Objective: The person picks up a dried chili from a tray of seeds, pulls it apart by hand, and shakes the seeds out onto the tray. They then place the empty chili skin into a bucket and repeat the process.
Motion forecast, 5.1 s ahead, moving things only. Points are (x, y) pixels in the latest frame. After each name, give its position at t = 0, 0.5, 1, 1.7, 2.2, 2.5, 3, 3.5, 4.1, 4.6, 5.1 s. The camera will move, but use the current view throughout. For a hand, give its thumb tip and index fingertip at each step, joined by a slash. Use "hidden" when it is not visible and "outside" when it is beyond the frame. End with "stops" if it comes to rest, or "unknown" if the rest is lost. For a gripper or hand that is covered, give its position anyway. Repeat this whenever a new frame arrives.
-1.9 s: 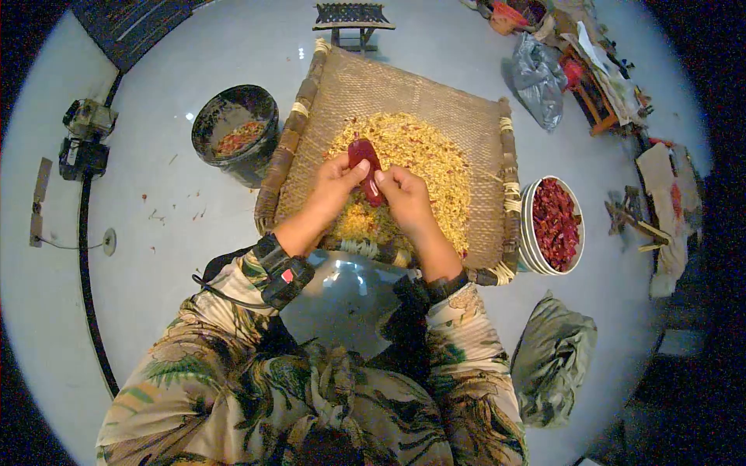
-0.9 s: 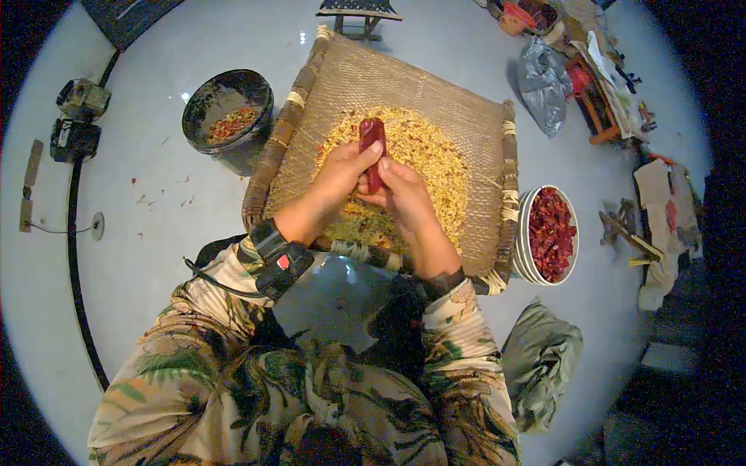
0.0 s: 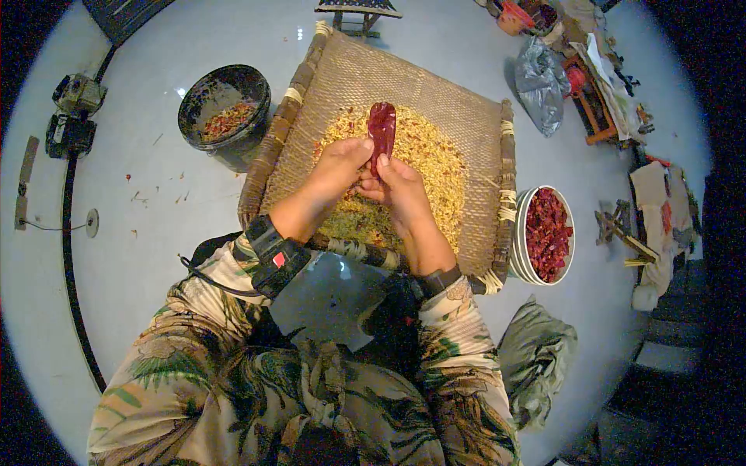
dark red dried chili: (381, 136) (374, 139) (378, 172) (367, 229) (360, 219) (389, 195) (372, 189) (393, 168) (391, 166) (372, 162) (367, 154)
left hand: (373, 141)/(378, 159) (366, 141)/(375, 155) (358, 139)/(360, 144) (356, 135)/(359, 136) (360, 133)/(364, 137) (358, 132)/(362, 136) (359, 135)/(361, 139) (359, 138)/(363, 141) (379, 176)/(368, 152) (376, 175)/(372, 163) (362, 160)/(365, 137)
right hand: (383, 156)/(369, 164) (379, 156)/(366, 163) (395, 181)/(402, 183) (370, 213)/(377, 199) (363, 218)/(371, 213) (398, 189)/(412, 178) (376, 201)/(385, 189) (392, 177)/(398, 169) (387, 179)/(390, 168) (376, 176)/(381, 163) (372, 175)/(376, 153)

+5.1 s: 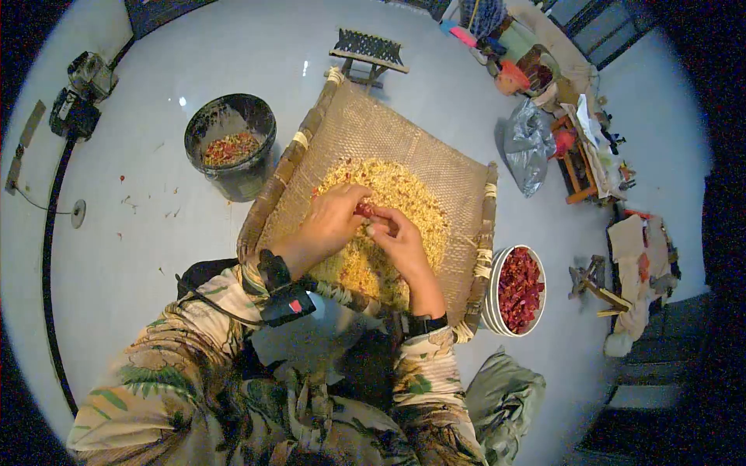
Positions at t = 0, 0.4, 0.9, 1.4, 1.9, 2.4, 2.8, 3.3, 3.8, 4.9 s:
dark red dried chili: (365, 210) (372, 217) (371, 219) (373, 223) (368, 214) (374, 217) (369, 219) (375, 223) (368, 217) (341, 249)
left hand: (360, 215)/(366, 195) (365, 223)/(374, 203) (374, 232)/(369, 219) (373, 232)/(374, 219) (372, 225)/(373, 214) (371, 226)/(370, 213) (377, 231)/(370, 217) (381, 232)/(374, 220) (368, 227)/(363, 215) (342, 222)/(340, 213)
right hand: (367, 229)/(373, 209) (363, 224)/(372, 218) (378, 218)/(378, 219) (388, 220)/(385, 221) (401, 217)/(399, 221) (373, 221)/(376, 210) (380, 220)/(380, 217) (393, 216)/(386, 219) (378, 220)/(376, 217) (350, 257)/(357, 234)

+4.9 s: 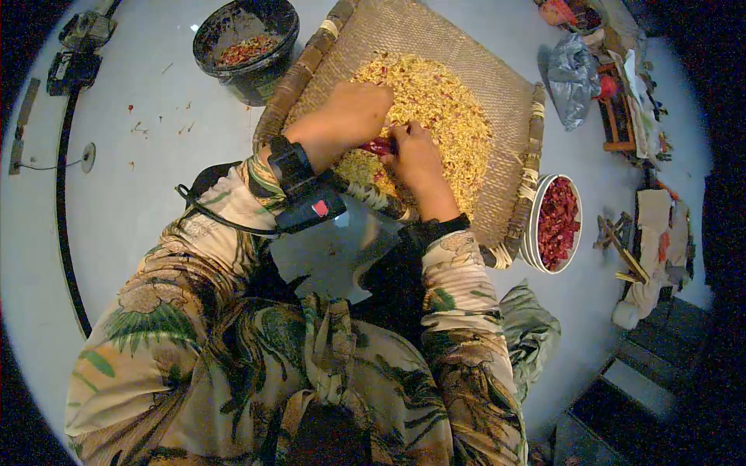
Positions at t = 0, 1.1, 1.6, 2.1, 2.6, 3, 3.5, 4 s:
dark red dried chili: (377, 147) (377, 144) (416, 113) (418, 106) (426, 102) (427, 94) (402, 105) (398, 132)
left hand: (381, 111)/(379, 102) (386, 119)/(375, 104) (386, 115)/(385, 99) (399, 113)/(399, 99) (421, 116)/(418, 97) (426, 107)/(428, 89) (390, 107)/(396, 96) (400, 110)/(401, 93)
right hand: (387, 156)/(396, 130) (389, 152)/(390, 134) (418, 130)/(433, 110) (423, 116)/(434, 96) (432, 112)/(435, 104) (447, 101)/(441, 96) (430, 120)/(432, 118) (431, 123)/(436, 116)

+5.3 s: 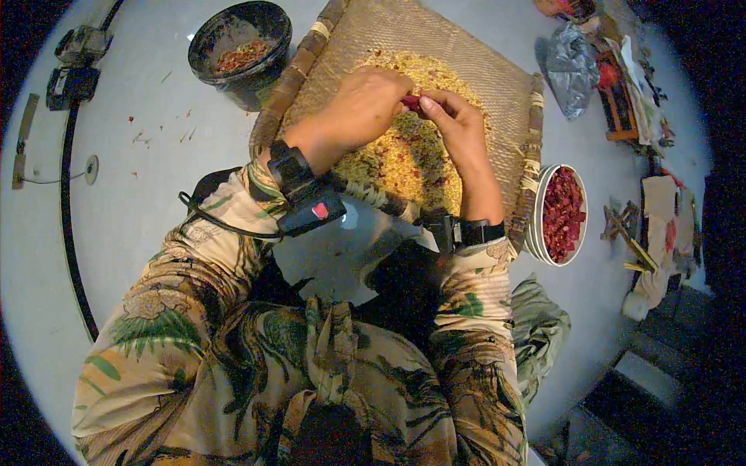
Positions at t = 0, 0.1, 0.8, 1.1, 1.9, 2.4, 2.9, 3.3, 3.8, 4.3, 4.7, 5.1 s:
dark red dried chili: (410, 103) (411, 102) (420, 94) (426, 94) (405, 135) (394, 136) (383, 142) stops
left hand: (401, 103)/(401, 94) (402, 103)/(404, 94) (416, 103)/(412, 89) (422, 105)/(420, 90) (402, 105)/(401, 88) (399, 107)/(395, 90) (401, 109)/(393, 96) (400, 110)/(397, 92) (399, 109)/(389, 97) (401, 112)/(388, 100) (396, 112)/(392, 96) (398, 113)/(386, 102)
right hand: (423, 103)/(423, 98) (426, 102)/(426, 96) (437, 95)/(436, 91) (459, 88)/(453, 90) (450, 125)/(460, 124) (407, 147)/(417, 123) (453, 107)/(457, 97) (449, 128)/(459, 115) (427, 125)/(433, 119) (442, 150)/(457, 139) (422, 133)/(428, 123) (439, 125)/(451, 111)

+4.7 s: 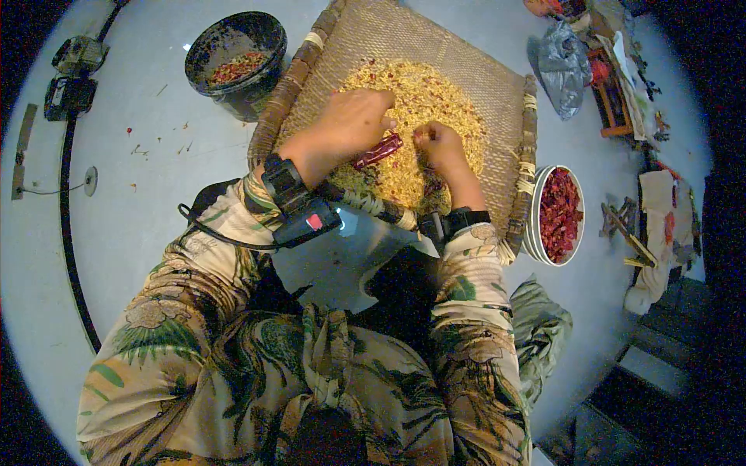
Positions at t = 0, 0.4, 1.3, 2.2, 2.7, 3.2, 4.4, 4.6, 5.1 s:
dark red dried chili: (378, 151) (378, 151) (378, 151) (373, 153) (401, 125) (410, 109) (421, 109) (422, 108) (418, 103)
left hand: (390, 122)/(386, 106) (392, 122)/(380, 112) (391, 122)/(379, 111) (379, 119)/(380, 101) (386, 124)/(377, 112) (395, 120)/(388, 105) (410, 111)/(405, 103) stops
right hand: (417, 141)/(422, 130) (433, 132)/(445, 118) (428, 136)/(428, 126) (392, 162)/(392, 139) (406, 137)/(411, 124) (409, 117)/(416, 101) (433, 95)/(426, 100) (438, 93)/(432, 99) (437, 95)/(427, 95)

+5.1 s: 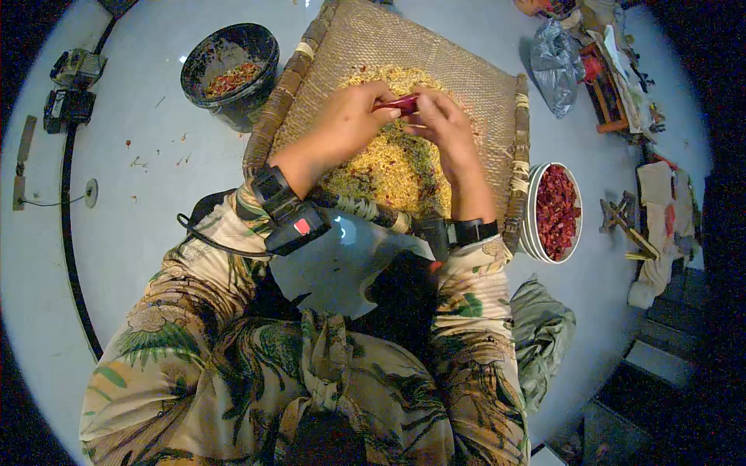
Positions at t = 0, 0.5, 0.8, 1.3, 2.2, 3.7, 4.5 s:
dark red dried chili: (399, 105) (394, 115) (405, 115) (412, 112) (421, 95) (413, 100) (419, 112)
left hand: (395, 113)/(389, 105) (397, 122)/(388, 110) (395, 120)/(389, 109) (398, 114)/(391, 107) (400, 109)/(394, 108) (401, 117)/(389, 108) (400, 134)/(389, 119)
right hand: (423, 97)/(414, 98) (408, 105)/(408, 107) (423, 98)/(417, 104) (438, 93)/(425, 101) (431, 92)/(423, 90) (409, 102)/(402, 101) (435, 93)/(426, 98)

